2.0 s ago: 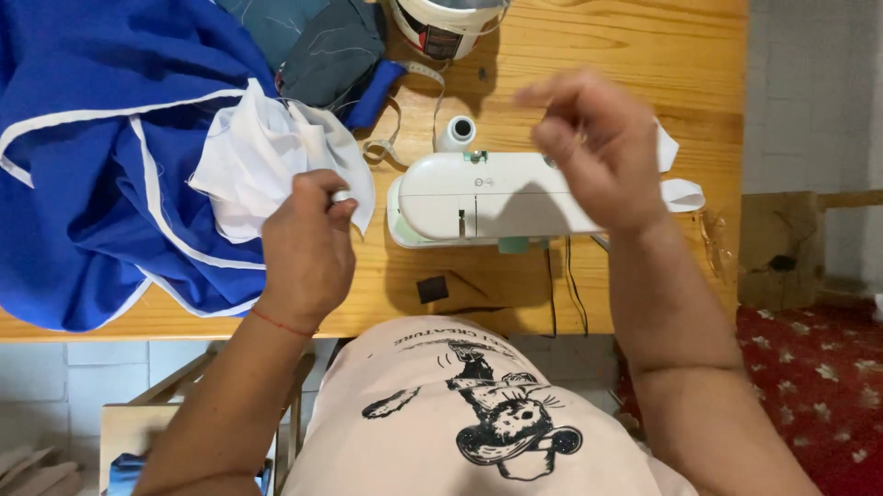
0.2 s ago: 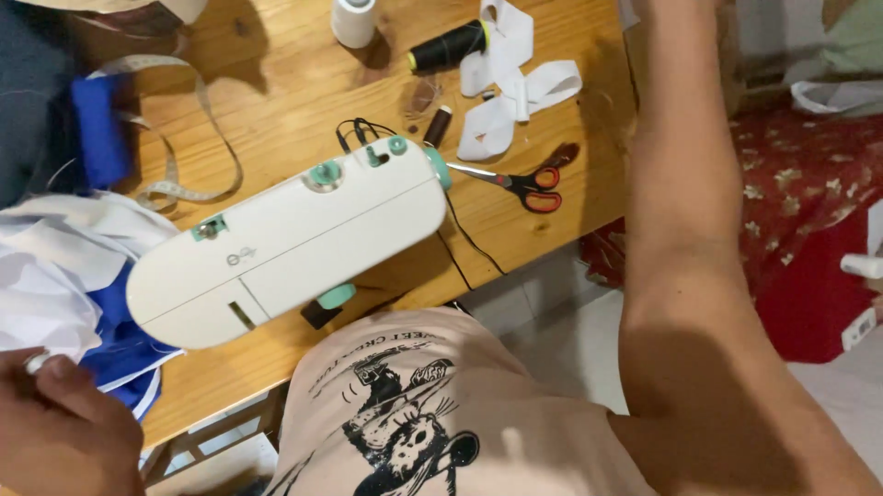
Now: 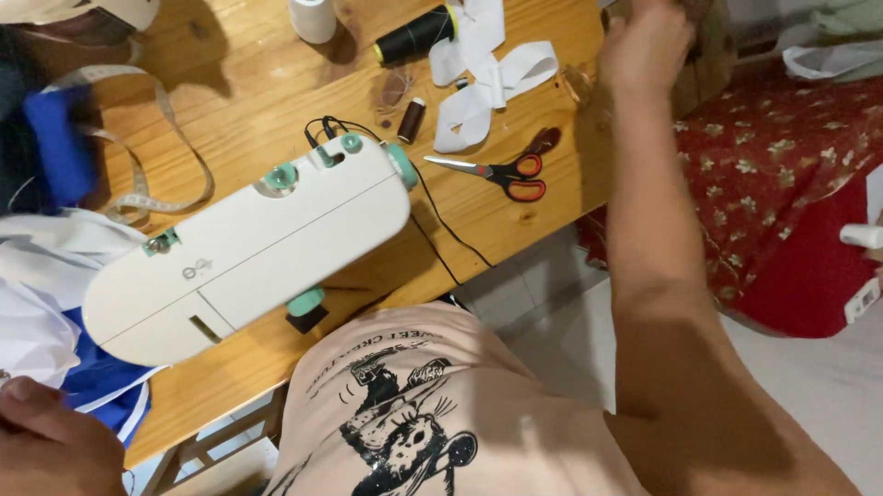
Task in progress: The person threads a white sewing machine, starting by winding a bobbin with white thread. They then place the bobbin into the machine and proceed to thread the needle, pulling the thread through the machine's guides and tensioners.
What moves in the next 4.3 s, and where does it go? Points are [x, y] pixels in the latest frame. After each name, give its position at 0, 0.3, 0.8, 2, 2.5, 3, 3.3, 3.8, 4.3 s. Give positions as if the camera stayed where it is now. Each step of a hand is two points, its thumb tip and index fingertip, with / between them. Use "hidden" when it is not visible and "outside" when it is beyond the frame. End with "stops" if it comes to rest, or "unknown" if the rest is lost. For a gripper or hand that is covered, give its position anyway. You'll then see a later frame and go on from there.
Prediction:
small white thread spool: [491, 83] [496, 81] [543, 160] [569, 225] [536, 191] [513, 168] [441, 219] [406, 371] [466, 286]
small bobbin with white thread: [4, 378] [23, 374] [154, 395] hidden hidden hidden hidden [135, 403] [135, 403]
left hand: [3, 383]/[63, 411] [33, 380]/[90, 401] [154, 406]/[175, 395] unknown

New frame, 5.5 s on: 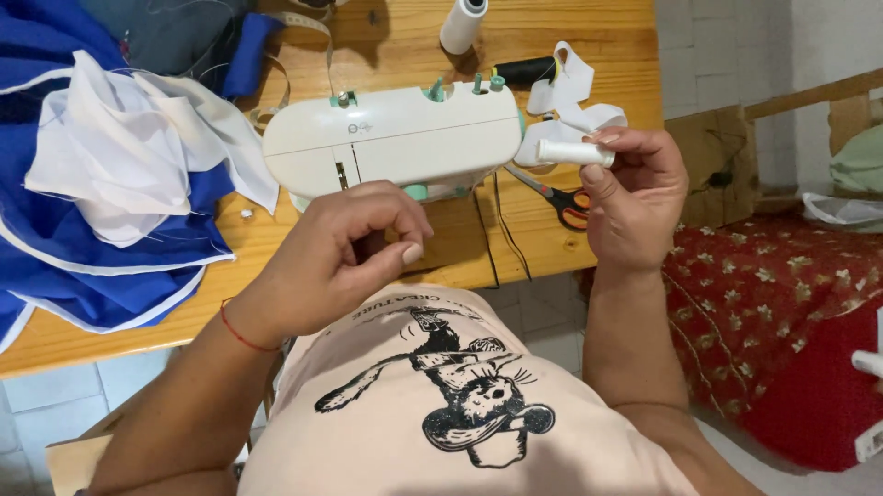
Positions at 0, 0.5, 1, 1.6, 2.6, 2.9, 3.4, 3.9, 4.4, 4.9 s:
small white thread spool: [574, 153] [562, 171] [572, 165] [624, 118] [645, 98] [653, 99] [667, 114] [675, 128] [651, 154] [585, 176]
strand of white thread: hidden hidden [475, 203] [466, 242] [461, 231] [451, 234] [450, 243] [451, 248] [458, 231] [551, 178]
left hand: [420, 239]/[414, 251] [522, 210]/[522, 156] [415, 212]/[423, 213] [416, 279]/[415, 277] [405, 277]/[411, 276] [383, 287]/[389, 284] [360, 303]/[366, 299] [350, 311]/[354, 306] [402, 248]/[410, 236] [553, 190]/[547, 188]
right hand: [590, 166]/[613, 148] [576, 189]/[607, 174] [582, 170]/[608, 157] [645, 125]/[650, 107] [662, 113]/[691, 103] [663, 111]/[696, 110] [674, 131]/[703, 138] [682, 143]/[719, 142] [659, 173]/[693, 169] [600, 203]/[617, 203]

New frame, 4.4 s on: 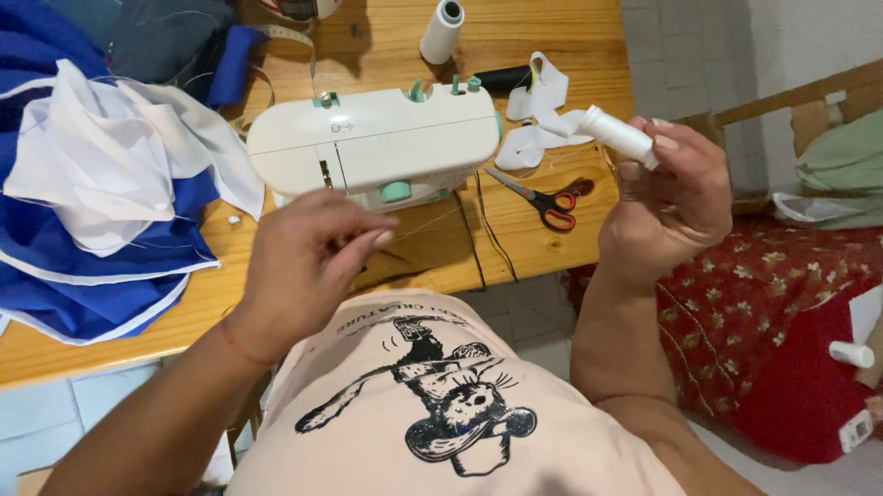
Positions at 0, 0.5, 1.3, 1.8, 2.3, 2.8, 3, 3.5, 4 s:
small white thread spool: [620, 136] [559, 158] [533, 156] [537, 168] [519, 169] [524, 168] [530, 150] [623, 78] [519, 34]
strand of white thread: [441, 218] [528, 163] [475, 111] [439, 76] [518, 71] [527, 55] [526, 64] hidden hidden
left hand: [389, 238]/[396, 227] [531, 176]/[525, 174] [404, 133]/[430, 141] [427, 126]/[432, 45] [476, 99]/[525, 59] [510, 46]/[536, 46] [533, 36]/[543, 64] outside [437, 171]/[443, 171]
right hand: [628, 154]/[658, 148] [574, 184]/[590, 182] [556, 169]/[565, 171] [555, 182]/[571, 171] [542, 176]/[546, 172] [545, 184]/[563, 164] [553, 164]/[572, 141] [625, 102]/[644, 90] [531, 37]/[545, 7]

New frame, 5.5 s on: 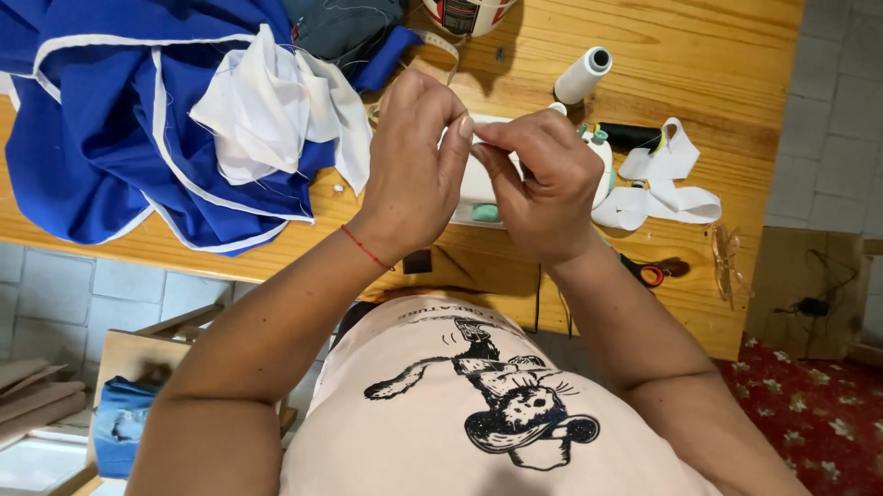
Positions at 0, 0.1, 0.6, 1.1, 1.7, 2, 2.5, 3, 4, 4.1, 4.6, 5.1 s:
strand of white thread: [473, 131] [471, 131] [458, 110] [454, 110] [461, 111] hidden hidden hidden hidden hidden hidden hidden
left hand: [468, 116]/[458, 136] [465, 115]/[457, 134] [429, 107]/[435, 103] [427, 115]/[432, 112] [440, 122]/[447, 111] [445, 128]/[448, 110] [432, 131]/[426, 118] [434, 139]/[427, 129] [429, 143]/[425, 130] stops
right hand: [476, 142]/[480, 129] [479, 132]/[482, 132] [500, 109]/[485, 114] [496, 106]/[481, 113] [474, 115]/[469, 114] [481, 109]/[469, 105] [479, 124]/[477, 87] [481, 108]/[474, 109] [495, 116]/[482, 101] [507, 121]/[488, 102] [480, 126]/[473, 111] [476, 139]/[467, 126]

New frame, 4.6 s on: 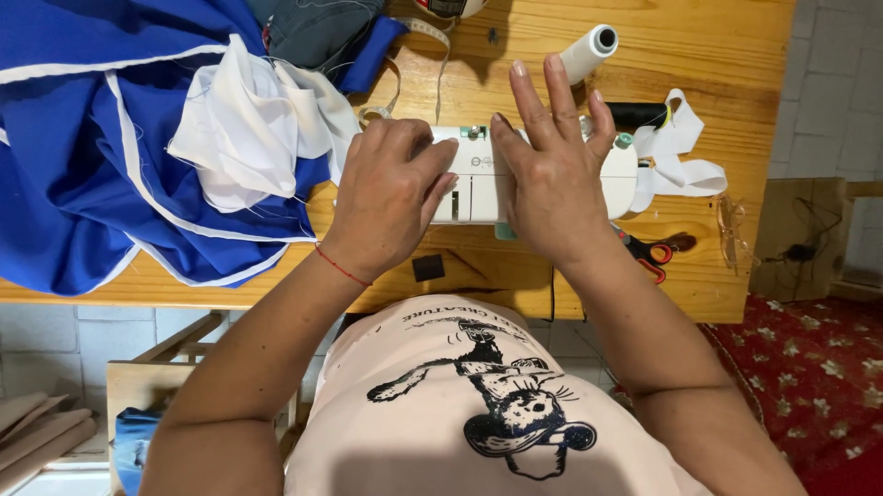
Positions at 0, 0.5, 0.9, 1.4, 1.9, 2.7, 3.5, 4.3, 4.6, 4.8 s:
strand of white thread: hidden hidden hidden hidden [511, 134] [491, 153] [484, 136] [474, 136] [470, 135] hidden
left hand: [449, 171]/[445, 158] [449, 172]/[447, 155] [450, 172]/[444, 158] [454, 151]/[462, 130] [513, 139]/[505, 139] [493, 149]/[481, 156] [465, 143]/[466, 144] [448, 148]/[449, 151] [447, 148]/[447, 152] [459, 155]/[460, 146]
right hand: [502, 143]/[492, 128] [499, 157]/[488, 146] [514, 126]/[506, 102] [524, 107]/[516, 121] [518, 132]/[523, 145] [510, 153]/[502, 150] [508, 121]/[498, 134] [508, 124]/[497, 128] [502, 125]/[493, 126] [503, 123]/[488, 123]

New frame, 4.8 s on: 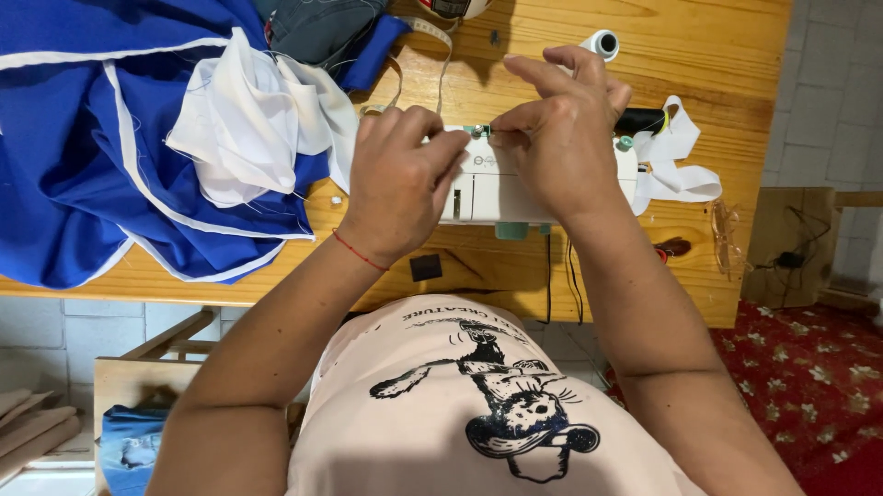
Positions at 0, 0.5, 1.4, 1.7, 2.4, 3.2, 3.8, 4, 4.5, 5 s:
strand of white thread: hidden hidden hidden hidden [449, 22] [449, 170] [449, 249] [461, 274] [472, 232] [480, 243]
left hand: [461, 152]/[462, 143] [485, 182]/[485, 137] [467, 162]/[456, 141] [457, 121]/[455, 143] [470, 38]/[460, 51] [424, 126]/[424, 147] [432, 294]/[432, 295] [453, 337]/[460, 334] [476, 251]/[496, 254] [482, 322]/[486, 329]
right hand: [505, 122]/[490, 122] [492, 133]/[488, 122] [510, 139]/[502, 111] [520, 143]/[512, 112] [504, 134]/[499, 135] [501, 136]/[500, 135] [509, 173]/[505, 163] [462, 248]/[460, 236] [475, 335]/[467, 330] [482, 286]/[462, 258]

